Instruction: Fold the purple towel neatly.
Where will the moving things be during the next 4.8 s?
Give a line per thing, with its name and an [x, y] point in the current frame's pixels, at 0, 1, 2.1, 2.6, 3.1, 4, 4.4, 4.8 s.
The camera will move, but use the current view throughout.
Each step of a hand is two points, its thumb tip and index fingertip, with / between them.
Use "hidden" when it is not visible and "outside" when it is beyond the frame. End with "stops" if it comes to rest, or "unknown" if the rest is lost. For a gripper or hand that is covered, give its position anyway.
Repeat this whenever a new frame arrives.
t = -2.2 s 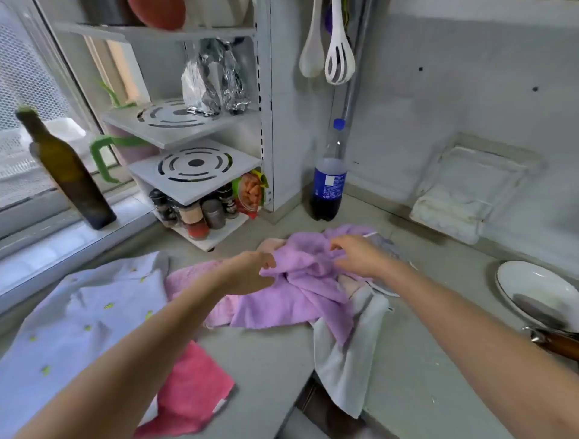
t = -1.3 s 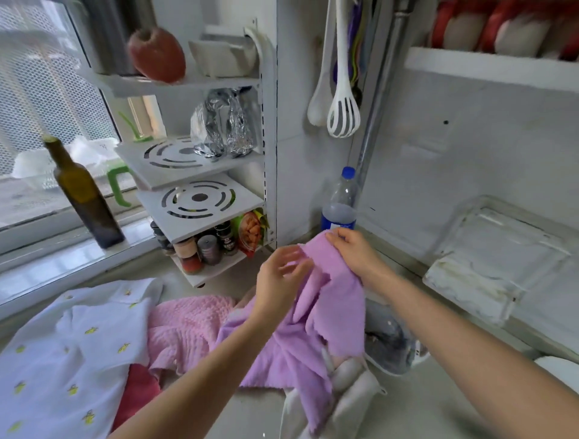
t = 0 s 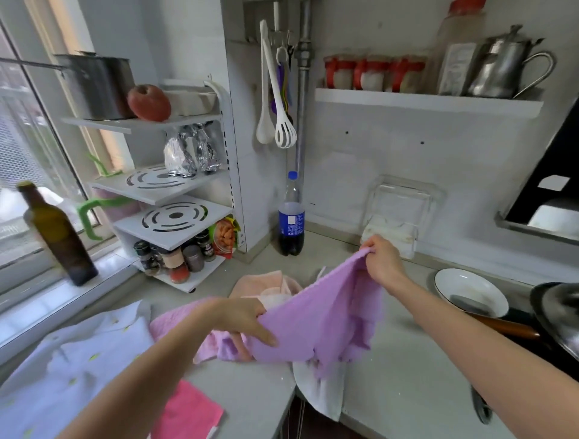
purple towel: [315, 321] [261, 245] [269, 332] [273, 332] [280, 319] [288, 307] [304, 316] [282, 330]
left hand: [279, 343]/[273, 337] [220, 251]/[212, 263] [338, 332]/[336, 333] [337, 329]/[335, 332] [357, 288]/[333, 295] [344, 305]/[342, 302] [386, 287]/[380, 299] [263, 296]/[262, 309]
right hand: [377, 256]/[363, 249] [310, 237]/[317, 247] [341, 268]/[344, 274] [334, 275]/[333, 277] [331, 262]/[333, 257] [370, 244]/[361, 244] [382, 245]/[372, 244] [290, 263]/[282, 270]

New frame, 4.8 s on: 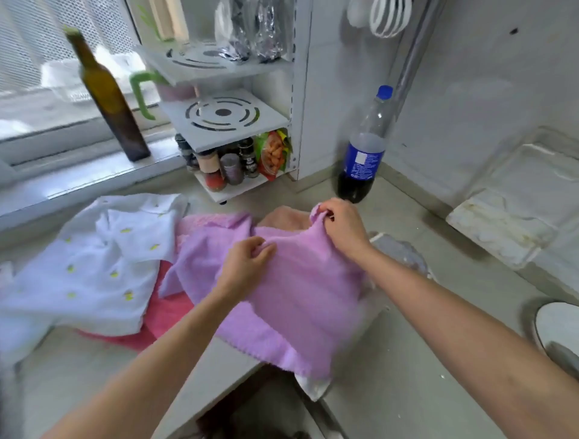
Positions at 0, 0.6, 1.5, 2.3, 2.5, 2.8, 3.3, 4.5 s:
purple towel: [280, 290] [233, 291] [249, 275] [266, 241] [272, 209] [258, 221] [231, 262] [233, 275]
left hand: [272, 244]/[261, 260] [172, 264]/[161, 271] [187, 253]/[180, 255] [236, 160]/[217, 171] [221, 123]/[204, 130] [239, 165]/[263, 160] [260, 206]/[262, 210] [265, 214]/[274, 213]
right hand: [327, 216]/[312, 220] [216, 227]/[216, 227] [251, 210]/[250, 211] [385, 176]/[383, 177] [396, 153]/[388, 155] [345, 171]/[336, 171] [288, 219]/[277, 214] [272, 214]/[271, 210]

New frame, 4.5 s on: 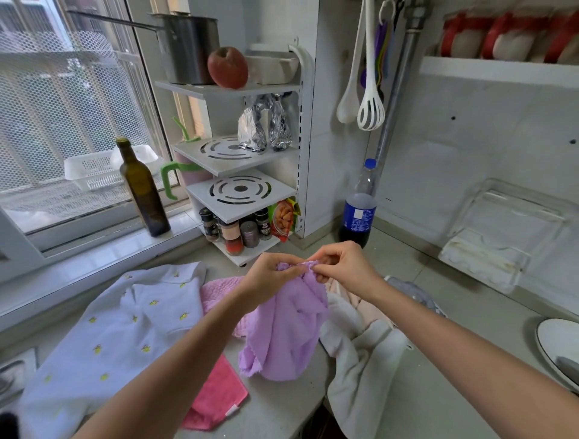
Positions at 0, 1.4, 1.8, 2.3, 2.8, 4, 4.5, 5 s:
purple towel: [285, 324] [301, 272] [297, 265] [312, 292] [290, 345] outside outside [194, 358]
left hand: [306, 268]/[312, 266] [240, 223]/[227, 230] [217, 211]/[206, 227] [203, 255]/[188, 266] [139, 271]/[155, 259] [102, 343]/[80, 356] [95, 345]/[78, 355] [109, 296]/[108, 305]
right hand: [311, 266]/[309, 264] [393, 193]/[390, 203] [395, 189]/[388, 199] [415, 219]/[410, 231] [410, 261]/[406, 277] [367, 307]/[366, 322] [283, 297]/[289, 314] [246, 259]/[245, 265]

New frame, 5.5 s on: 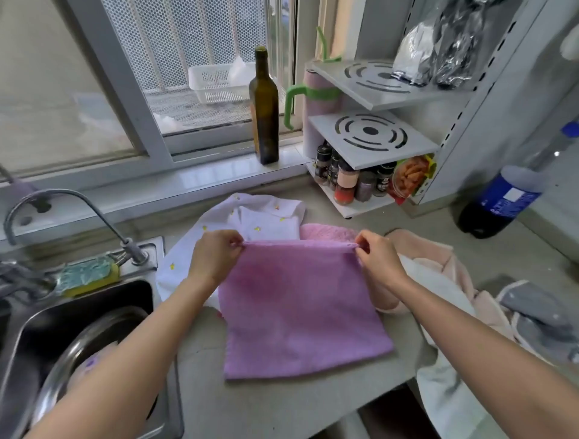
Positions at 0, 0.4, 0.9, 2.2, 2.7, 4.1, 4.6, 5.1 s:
purple towel: [299, 308] [301, 330] [297, 328] [328, 304] [295, 351] [297, 372] [299, 373] [300, 368]
left hand: [239, 245]/[243, 245] [237, 314]/[239, 314] [247, 367]/[248, 371] [247, 295]/[247, 287] [232, 400]/[238, 396] [298, 386]/[277, 348] [317, 358]/[316, 319] [315, 368]/[297, 333]
right hand: [359, 249]/[357, 250] [377, 316]/[376, 320] [381, 343]/[382, 350] [401, 270]/[396, 274] [386, 359]/[385, 356] [321, 364]/[318, 328] [330, 313]/[331, 306] [325, 334]/[323, 313]

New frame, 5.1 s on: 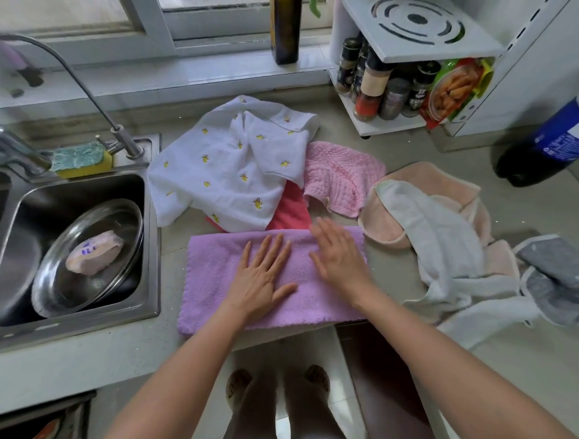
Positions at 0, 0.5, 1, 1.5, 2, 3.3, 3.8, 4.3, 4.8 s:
purple towel: [280, 279] [271, 278] [274, 279] [272, 278] [273, 278] [338, 278] [328, 277] [337, 270] [362, 258]
left hand: [295, 281]/[285, 248] [212, 243]/[201, 231] [204, 243]/[193, 242] [204, 246]/[194, 255] [206, 255]/[209, 260] [320, 241]/[319, 225] [302, 241]/[294, 235] [291, 258]/[274, 251] [313, 238]/[287, 229]
right hand: [313, 251]/[315, 232] [295, 263]/[302, 238] [253, 281]/[262, 249] [276, 266]/[287, 237] [279, 271]/[282, 241] [354, 245]/[355, 252] [349, 236]/[371, 242] [356, 231]/[360, 220] [404, 190]/[412, 209]

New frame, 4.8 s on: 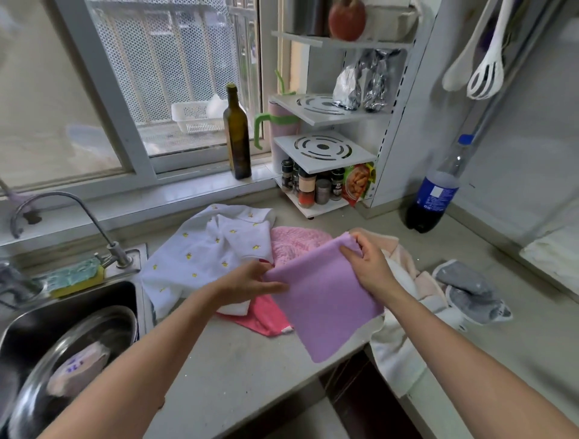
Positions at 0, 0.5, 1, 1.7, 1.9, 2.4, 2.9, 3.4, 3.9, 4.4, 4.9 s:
purple towel: [326, 295] [305, 316] [295, 315] [298, 307] [298, 303] [300, 303] [299, 315] [301, 317] [304, 324] [423, 263] [452, 250]
left hand: [289, 288]/[270, 290] [276, 285]/[268, 278] [284, 351]/[266, 314] [274, 334]/[274, 301] [269, 324]/[271, 293] [266, 323]/[276, 297] [275, 348]/[282, 331] [290, 316]/[282, 291] [281, 303]/[276, 306] [401, 259]/[396, 231] [429, 244]/[439, 234]
right hand: [338, 245]/[347, 255] [328, 273]/[331, 279] [303, 323]/[319, 320] [315, 305]/[312, 313] [317, 298]/[311, 305] [319, 303]/[325, 292] [326, 330]/[321, 313] [314, 309]/[323, 285] [323, 308]/[321, 321] [454, 268]/[468, 262] [466, 259]/[479, 254]

